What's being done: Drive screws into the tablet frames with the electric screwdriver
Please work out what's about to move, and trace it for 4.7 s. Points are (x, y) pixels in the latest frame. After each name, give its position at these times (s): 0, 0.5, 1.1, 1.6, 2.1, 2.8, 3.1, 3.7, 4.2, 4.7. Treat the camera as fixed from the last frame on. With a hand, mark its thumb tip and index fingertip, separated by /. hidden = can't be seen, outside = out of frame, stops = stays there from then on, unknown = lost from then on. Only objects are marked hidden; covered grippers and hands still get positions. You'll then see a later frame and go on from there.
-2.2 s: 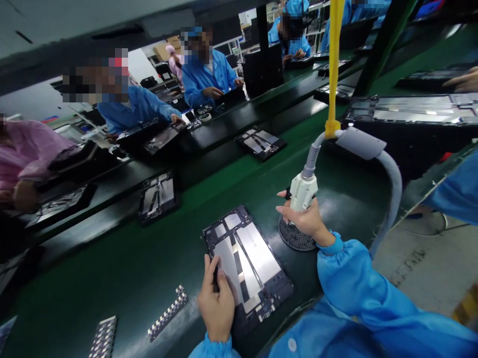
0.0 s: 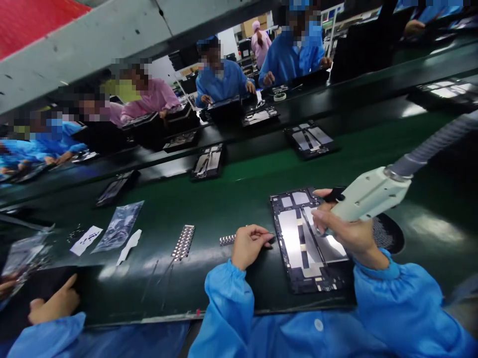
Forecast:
white electric screwdriver: (372, 195) (302, 185) (281, 187) (277, 197) (365, 180) (388, 190) (381, 192) (314, 178) (289, 180) (282, 180)
narrow strip of metal clips: (232, 239) (232, 239) (232, 239) (232, 239) (239, 237) (249, 236) (251, 230) hidden hidden (238, 239)
left hand: (274, 235)/(269, 235) (275, 220)/(281, 222) (277, 222)/(273, 217) (264, 218)/(263, 212) (250, 231)/(246, 229) (258, 230)/(252, 227) (259, 232)/(253, 227) (258, 232)/(257, 229) (259, 228)/(262, 228) (259, 230)/(261, 229)
right hand: (312, 210)/(318, 193) (270, 203)/(272, 191) (259, 205)/(259, 193) (255, 212)/(256, 206) (311, 197)/(317, 183) (344, 198)/(351, 194) (340, 201)/(346, 195) (278, 197)/(280, 185) (266, 198)/(268, 189) (258, 197)/(260, 188)

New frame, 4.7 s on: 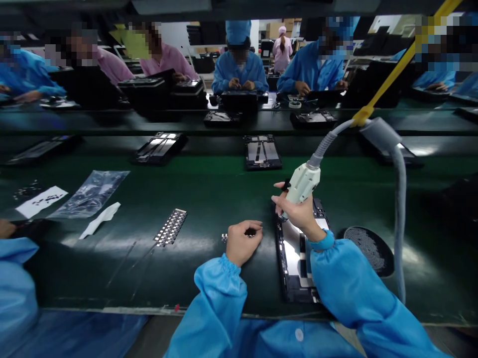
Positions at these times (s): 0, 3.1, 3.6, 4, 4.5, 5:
white electric screwdriver: (302, 184) hidden (378, 208) (448, 217) (439, 202) (434, 201)
black tablet frame with silver panels: (262, 151) (234, 136) (267, 180) (314, 243) (358, 217) (358, 217)
round black screw tray: (367, 251) (367, 251) (367, 251) (367, 251) (367, 253) (365, 222)
left hand: (260, 229)/(263, 230) (227, 136)/(220, 133) unknown

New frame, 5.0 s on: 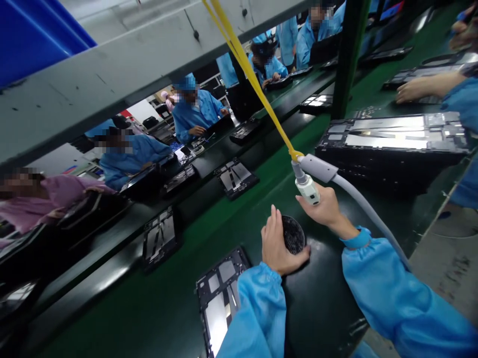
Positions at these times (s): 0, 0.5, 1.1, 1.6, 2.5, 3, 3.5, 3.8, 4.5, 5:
white electric screwdriver: (307, 189) (306, 193) (301, 191) (294, 198) (302, 210) (278, 220) (274, 226) (277, 239) (194, 307) (197, 305)
black tablet frame with silver panels: (224, 303) (224, 303) (224, 303) (224, 303) (247, 336) (257, 334) (266, 333) stops
round black screw tray: (289, 237) (278, 225) (270, 213) (280, 248) (294, 272) stops
left hand: (305, 245)/(280, 206) (294, 231)/(265, 202) (285, 219)/(258, 195) (261, 232)/(259, 242) (223, 357)/(201, 341) unknown
right hand: (297, 195)/(299, 193) (294, 198)/(295, 191) (289, 203)/(292, 196) (283, 208)/(286, 203) (270, 231)/(277, 222) (256, 241)/(258, 229) (255, 246)/(257, 233) (244, 263)/(249, 242) outside/(170, 330) (174, 355)/(176, 326)

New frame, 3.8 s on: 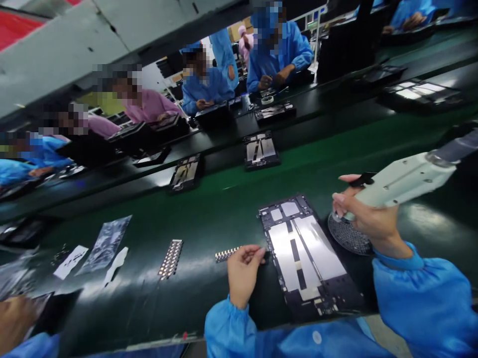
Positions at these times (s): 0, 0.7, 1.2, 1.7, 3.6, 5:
white electric screwdriver: (400, 182) (276, 205) (272, 207) (268, 217) (374, 179) (265, 200)
left hand: (265, 248)/(261, 249) (272, 238)/(266, 234) (271, 238)/(264, 234) (221, 256)/(222, 251) unknown
right hand: (334, 194)/(343, 180) (249, 228)/(250, 212) (247, 228)/(248, 214) (242, 234)/(246, 223) (331, 190)/(335, 179) (243, 220)/(245, 211)

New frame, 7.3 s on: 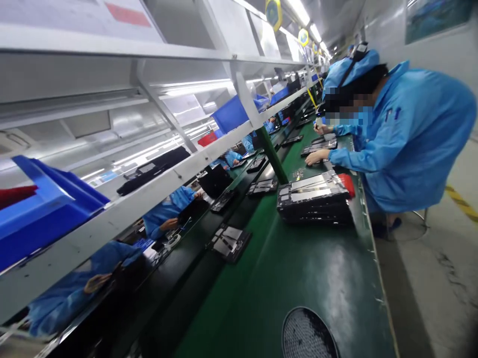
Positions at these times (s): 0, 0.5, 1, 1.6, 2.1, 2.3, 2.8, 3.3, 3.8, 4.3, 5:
white electric screwdriver: hidden hidden (272, 286) (270, 290) (270, 293) (279, 286) outside outside outside outside (267, 304)

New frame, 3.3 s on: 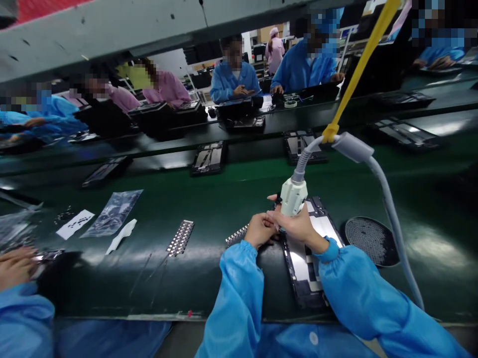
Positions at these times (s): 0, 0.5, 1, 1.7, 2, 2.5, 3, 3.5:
white electric screwdriver: (293, 197) (289, 206) (377, 196) (391, 192) (383, 195) (408, 195) (303, 190) (308, 189)
left hand: (282, 230)/(278, 227) (277, 230)/(277, 225) (251, 240)/(248, 239) (239, 241)/(229, 242) (230, 240)/(221, 240) (268, 229)/(265, 226) (266, 233)/(267, 235) (264, 231)/(266, 226)
right hand: (268, 213)/(270, 210) (264, 219)/(267, 212) (320, 211)/(327, 196) (352, 199)/(356, 193) (349, 200)/(353, 196) (356, 198)/(362, 190) (278, 205)/(280, 195) (277, 203)/(280, 194)

